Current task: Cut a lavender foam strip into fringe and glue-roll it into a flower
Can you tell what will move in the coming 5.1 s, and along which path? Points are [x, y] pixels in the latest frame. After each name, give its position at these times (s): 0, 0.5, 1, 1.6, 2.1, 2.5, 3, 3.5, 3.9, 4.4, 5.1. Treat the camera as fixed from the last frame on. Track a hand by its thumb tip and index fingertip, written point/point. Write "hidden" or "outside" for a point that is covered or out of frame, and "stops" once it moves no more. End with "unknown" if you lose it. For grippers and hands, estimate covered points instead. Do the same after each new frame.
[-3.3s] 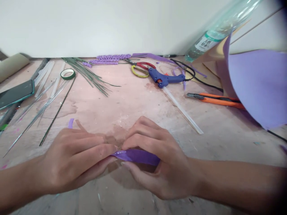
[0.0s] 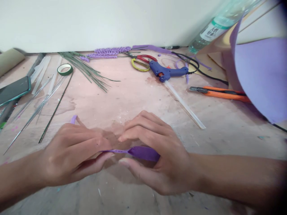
long lavender foam strip: [140, 153] [133, 153] [137, 154] [135, 153] [135, 151] [135, 150] [132, 150] [133, 152] [136, 152] [134, 149] [133, 147]
left hand: [115, 149]/[114, 150] [114, 151]/[110, 153] [110, 152]/[110, 157] [110, 151]/[110, 157] [109, 149]/[112, 152] [107, 147]/[110, 151] [107, 147]/[115, 148] [106, 149]/[108, 157] [110, 150]/[109, 158] [106, 142]/[109, 149] [107, 143]/[113, 148]
right hand: [121, 158]/[122, 146] [132, 143]/[143, 154] [122, 150]/[125, 155] [118, 156]/[120, 151] [138, 136]/[140, 145] [139, 124]/[148, 143] [130, 132]/[130, 134] [114, 152]/[117, 152] [123, 149]/[122, 158] [136, 121]/[149, 142] [127, 128]/[151, 143]

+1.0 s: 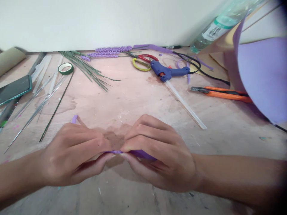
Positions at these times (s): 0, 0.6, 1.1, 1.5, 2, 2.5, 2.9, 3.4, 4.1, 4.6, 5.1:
long lavender foam strip: [138, 153] [136, 152] [136, 151] [136, 150] [133, 150] [134, 151] [136, 151] [135, 148] [133, 146] [119, 150] [116, 152]
left hand: [111, 151]/[111, 156] [111, 150]/[111, 156] [110, 148]/[112, 152] [108, 147]/[110, 150] [108, 146]/[116, 147] [106, 148]/[108, 156] [111, 149]/[110, 157] [106, 141]/[109, 148] [108, 142]/[114, 148] [113, 148]/[115, 155] [114, 150]/[114, 159]
right hand: [122, 149]/[126, 155] [119, 155]/[121, 151] [139, 136]/[142, 145] [140, 123]/[149, 143] [130, 132]/[131, 134] [114, 152]/[118, 151] [123, 149]/[123, 157] [137, 120]/[150, 142] [127, 128]/[152, 143] [119, 152]/[121, 154] [122, 148]/[124, 155]

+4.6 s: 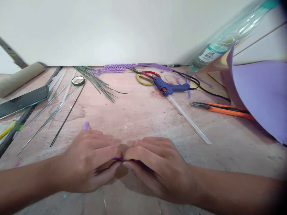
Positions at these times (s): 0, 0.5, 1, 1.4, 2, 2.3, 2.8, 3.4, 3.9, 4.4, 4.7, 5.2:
long lavender foam strip: [126, 160] [123, 161] [130, 165] [138, 158] [142, 160] [143, 162] [138, 158] [137, 161] [137, 160] [139, 156] [142, 159] [143, 159]
left hand: [120, 158]/[122, 165] [121, 159]/[121, 168] [123, 160]/[126, 170] [116, 150]/[120, 156] [121, 156]/[124, 161] [119, 154]/[125, 162] [119, 153]/[121, 160] [120, 156]/[124, 165] [116, 150]/[116, 155] [118, 148]/[116, 151] [118, 148]/[117, 152] [127, 154]/[124, 161]
right hand: [126, 162]/[127, 165] [128, 158]/[130, 165] [135, 154]/[136, 163] [141, 132]/[141, 134] [131, 158]/[131, 164] [132, 155]/[133, 166] [129, 162]/[124, 159] [140, 157]/[144, 167] [139, 136]/[135, 130] [130, 151]/[132, 147] [129, 152]/[132, 156] [131, 155]/[132, 164]

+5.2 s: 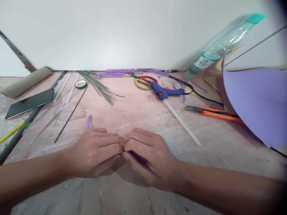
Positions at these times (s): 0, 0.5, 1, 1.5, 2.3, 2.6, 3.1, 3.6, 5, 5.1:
blue hot glue gun: [163, 92] [163, 92] [163, 92] [163, 92] [163, 92] [163, 92] [163, 92] [164, 92] [171, 159] [171, 160]
long lavender foam strip: [135, 155] [133, 159] [132, 159] [133, 160] [132, 160] [132, 160] [137, 162] [137, 156] [128, 148] [128, 149]
left hand: [121, 151]/[119, 157] [122, 156]/[117, 161] [122, 156]/[121, 161] [122, 158]/[121, 161] [118, 156]/[120, 159] [119, 156]/[121, 158] [123, 157]/[121, 160] [123, 152]/[125, 152] [117, 145]/[120, 149] [117, 144]/[119, 149]
right hand: [125, 151]/[126, 159] [132, 134]/[148, 149] [134, 132]/[138, 141] [134, 135]/[146, 149] [139, 130]/[146, 142] [130, 135]/[134, 137] [180, 94]/[175, 88] [176, 94]/[176, 89] [160, 145]/[158, 148] [160, 145]/[158, 149]

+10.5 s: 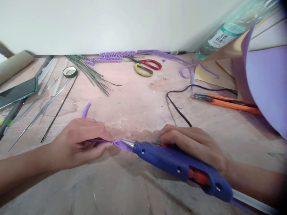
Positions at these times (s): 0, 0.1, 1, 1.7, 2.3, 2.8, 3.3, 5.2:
blue hot glue gun: [181, 164] [182, 164] [182, 163] [181, 161] [162, 88] stops
long lavender foam strip: [124, 146] [124, 146] [124, 146] [124, 145] [130, 144] [130, 151] [134, 161] hidden
left hand: [110, 141]/[115, 145] [110, 141]/[115, 145] [109, 138]/[112, 143] [106, 136]/[112, 141] [105, 137]/[113, 138] [112, 152]/[114, 154] [111, 160]/[118, 161] unknown
right hand: [165, 146]/[165, 150] [166, 147]/[165, 150] [167, 143]/[168, 150] [170, 141]/[166, 145] [158, 99]/[146, 92] [123, 156]/[128, 140] [128, 164]/[124, 163] [165, 127]/[184, 158]

